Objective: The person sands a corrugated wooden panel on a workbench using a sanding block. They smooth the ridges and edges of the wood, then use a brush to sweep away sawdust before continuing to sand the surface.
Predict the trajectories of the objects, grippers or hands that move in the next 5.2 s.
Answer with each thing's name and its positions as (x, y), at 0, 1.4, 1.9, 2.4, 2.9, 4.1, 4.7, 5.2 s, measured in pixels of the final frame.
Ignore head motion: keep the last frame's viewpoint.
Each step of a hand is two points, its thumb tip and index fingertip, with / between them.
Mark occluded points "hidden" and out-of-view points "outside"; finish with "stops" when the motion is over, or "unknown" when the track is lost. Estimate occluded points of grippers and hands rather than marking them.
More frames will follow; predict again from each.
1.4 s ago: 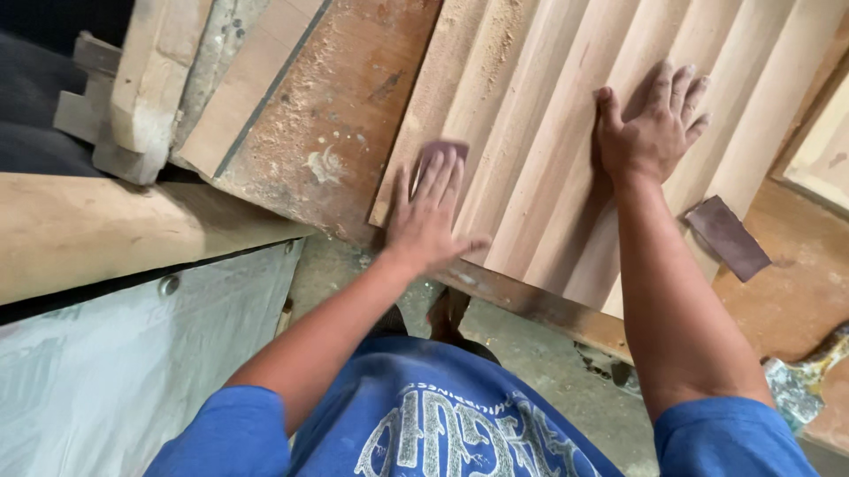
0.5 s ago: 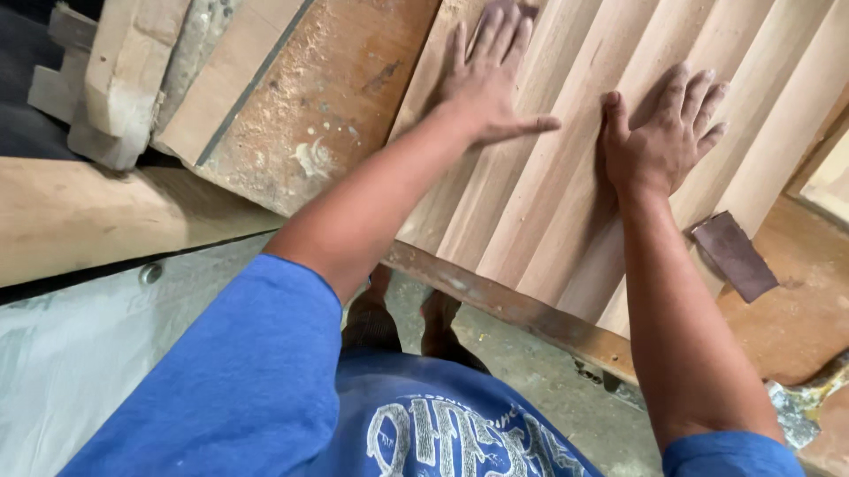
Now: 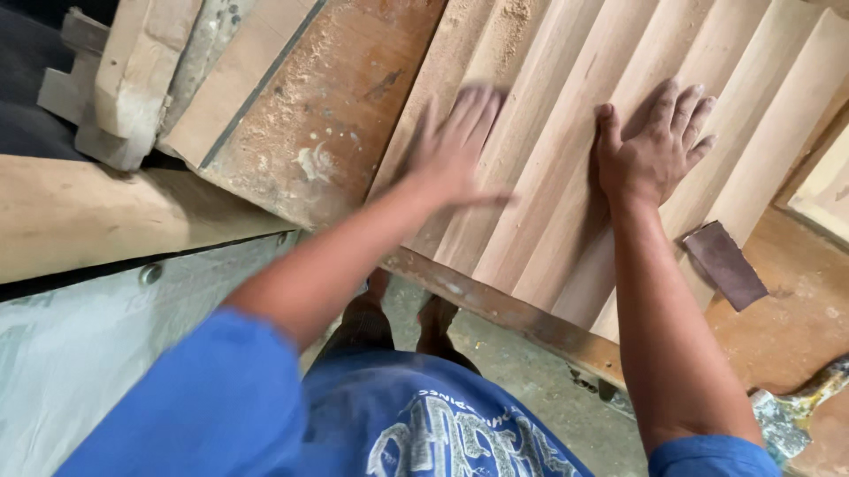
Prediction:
dark maroon sandpaper piece: (476, 111) (483, 102) (488, 92) (497, 74) (500, 55) (428, 224) (450, 166) (466, 140)
left hand: (528, 201)/(494, 93) (542, 174)/(506, 82) (547, 174)/(506, 71) (562, 155)/(517, 60) (567, 139)/(521, 40) (472, 322)/(440, 216) (500, 258)/(465, 151) (523, 233)/(483, 121)

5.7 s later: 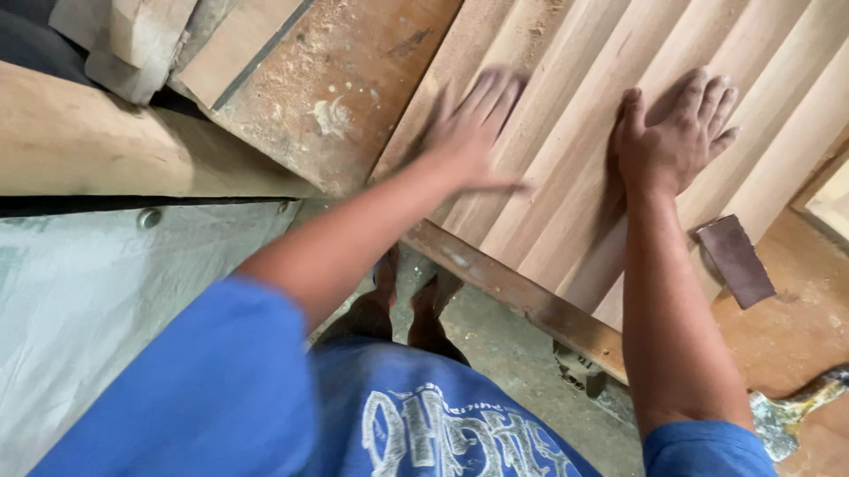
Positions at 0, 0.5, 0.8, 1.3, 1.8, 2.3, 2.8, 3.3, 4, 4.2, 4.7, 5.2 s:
dark maroon sandpaper piece: (495, 94) (514, 69) (436, 197) (441, 182) (453, 159) (479, 124) (508, 75) (522, 60) (577, 39) (592, 34) (533, 182) (441, 170)
left hand: (541, 195)/(514, 79) (563, 167)/(529, 54) (472, 290)/(447, 190) (484, 264)/(451, 170) (501, 238)/(469, 142) (529, 218)/(492, 108) (559, 168)/(525, 55) (565, 153)/(537, 40) (599, 51)/(586, 1) (594, 43)/(586, 35) (404, 212)/(460, 143) (444, 59)/outside
right hand: (637, 91)/(708, 71) (639, 94)/(709, 73) (635, 93)/(708, 70) (636, 89)/(709, 69) (633, 95)/(705, 71) (634, 99)/(696, 69) (634, 96)/(693, 70) (636, 100)/(695, 72) (639, 95)/(695, 71) (636, 91)/(704, 66) (515, 197)/(549, 174) (407, 182)/(442, 157)

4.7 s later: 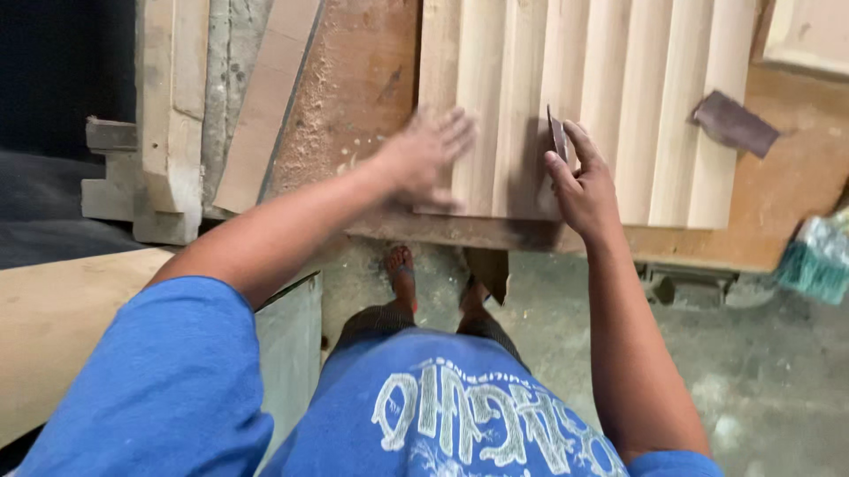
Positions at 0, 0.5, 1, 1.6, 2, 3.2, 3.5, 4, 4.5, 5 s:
dark maroon sandpaper piece: (557, 136) (474, 166) (466, 131) (461, 120) (468, 22) (469, 85) (470, 39) (468, 71) (466, 92) (469, 104)
left hand: (461, 216)/(478, 138) (431, 78)/(387, 32) (430, 88)/(412, 49) stops
right hand: (550, 155)/(565, 125) (451, 190)/(469, 156) (401, 179)/(461, 117) (396, 164)/(456, 108) (402, 60)/(463, 13) (406, 128)/(463, 72) (409, 81)/(465, 25) (407, 132)/(458, 62) (399, 148)/(459, 90) (409, 141)/(462, 99)

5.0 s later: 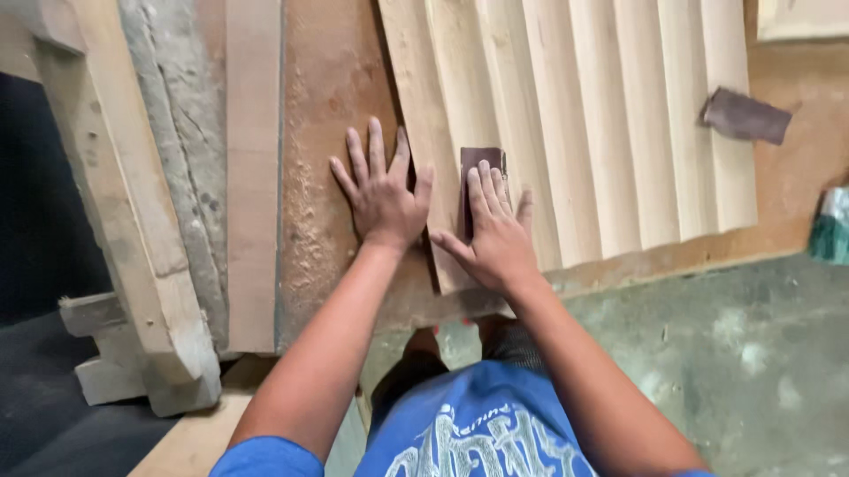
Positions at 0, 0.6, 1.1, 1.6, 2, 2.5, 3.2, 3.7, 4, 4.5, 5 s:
dark maroon sandpaper piece: (483, 180) (467, 63) (460, 46) (461, 45) (462, 47) (457, 35) (484, 178) (483, 189) (463, 104) (468, 148) (476, 183)
right hand: (430, 238)/(470, 172) (404, 113)/(451, 44) (398, 106)/(446, 32) (404, 117)/(444, 39) (413, 95)/(446, 23) (395, 91)/(443, 22) (436, 242)/(470, 172) (435, 260)/(468, 182) (412, 170)/(447, 82) (428, 233)/(449, 134) (440, 272)/(460, 174)

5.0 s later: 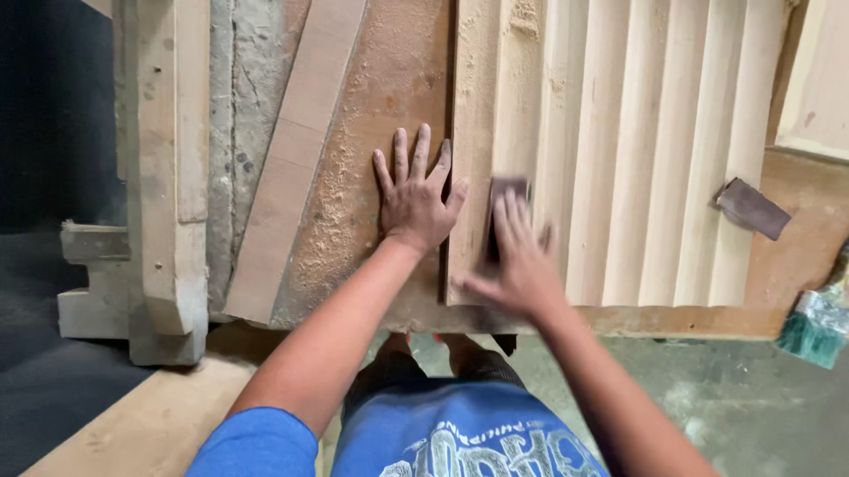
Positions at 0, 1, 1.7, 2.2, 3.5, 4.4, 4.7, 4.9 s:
dark maroon sandpaper piece: (508, 211) (509, 221) (524, 102) (519, 38) (525, 303) (536, 232) (556, 135) (537, 236)
left hand: (466, 184)/(449, 143) (465, 182)/(449, 142) (463, 187)/(449, 146) (467, 180)/(448, 140) (587, 370)/(531, 295) (603, 302)/(541, 215) (631, 201)/(555, 117) (601, 307)/(539, 226)
right hand: (454, 287)/(494, 199) (451, 284)/(493, 204) (453, 145)/(512, 91) (455, 60)/(503, 16) (630, 186)/(669, 151) (629, 189)/(670, 149) (633, 187)/(676, 146) (621, 188)/(670, 146)

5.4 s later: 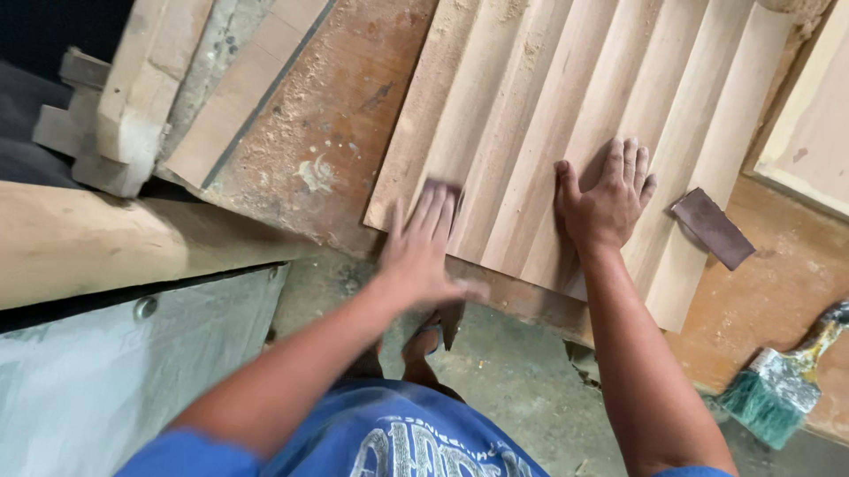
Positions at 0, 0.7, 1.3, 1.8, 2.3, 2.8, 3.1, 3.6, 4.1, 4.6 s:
dark maroon sandpaper piece: (439, 207) (435, 222) (454, 160) (462, 150) (439, 215) (429, 226) (443, 186) (426, 219) (433, 191) (453, 154)
left hand: (487, 299)/(451, 201) (498, 302)/(449, 216) (529, 234)/(473, 152) (525, 209)/(470, 128) (505, 299)/(451, 210) (486, 305)/(439, 224) (504, 278)/(453, 177) (484, 308)/(435, 218) (494, 271)/(445, 183) (511, 227)/(465, 135)

